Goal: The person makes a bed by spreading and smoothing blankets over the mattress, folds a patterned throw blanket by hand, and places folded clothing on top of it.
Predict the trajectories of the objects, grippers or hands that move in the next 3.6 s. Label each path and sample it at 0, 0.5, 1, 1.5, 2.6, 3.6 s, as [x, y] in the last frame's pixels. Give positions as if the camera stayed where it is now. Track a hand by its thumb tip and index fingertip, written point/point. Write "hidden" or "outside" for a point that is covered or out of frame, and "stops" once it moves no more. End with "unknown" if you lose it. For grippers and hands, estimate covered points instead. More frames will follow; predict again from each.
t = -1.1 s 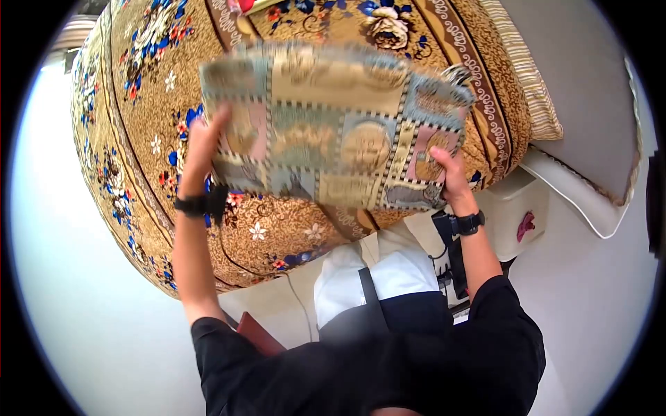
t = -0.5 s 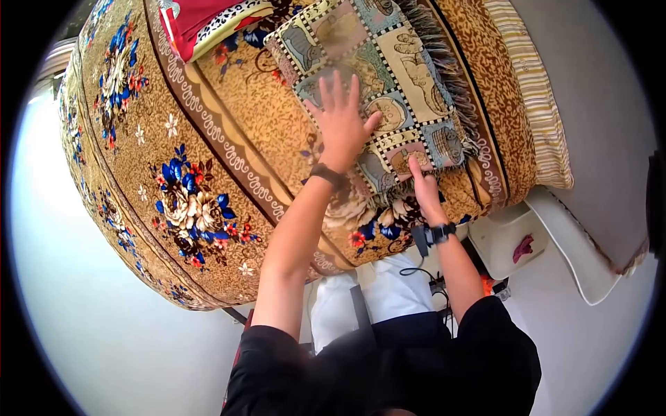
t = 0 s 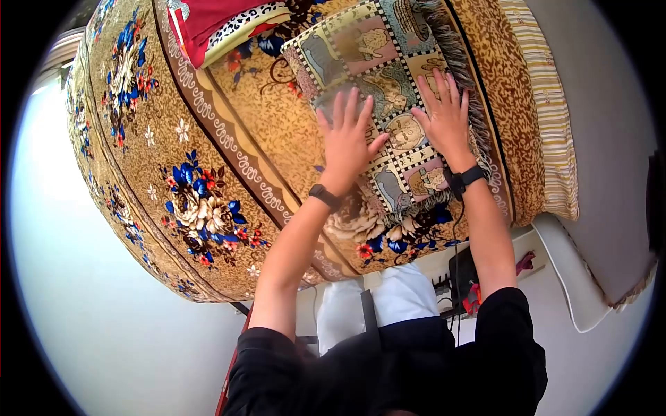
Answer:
folded patchwork throw blanket with fringe: [383, 106] [383, 106] [383, 106] [383, 106] [320, 41] [339, 89]
folded red clothing bundle: [221, 23] [223, 12] [180, 3] [389, 106] [376, 115] [268, 12]
left hand: [387, 134]/[370, 97] [218, 24]/[243, 25] outside [405, 179]/[420, 154] [345, 160]/[332, 149] [211, 31]/[226, 32]
right hand: [415, 110]/[421, 78] [413, 109]/[419, 77] [415, 108]/[421, 78] [446, 103]/[449, 89] [439, 120]/[471, 97] outside

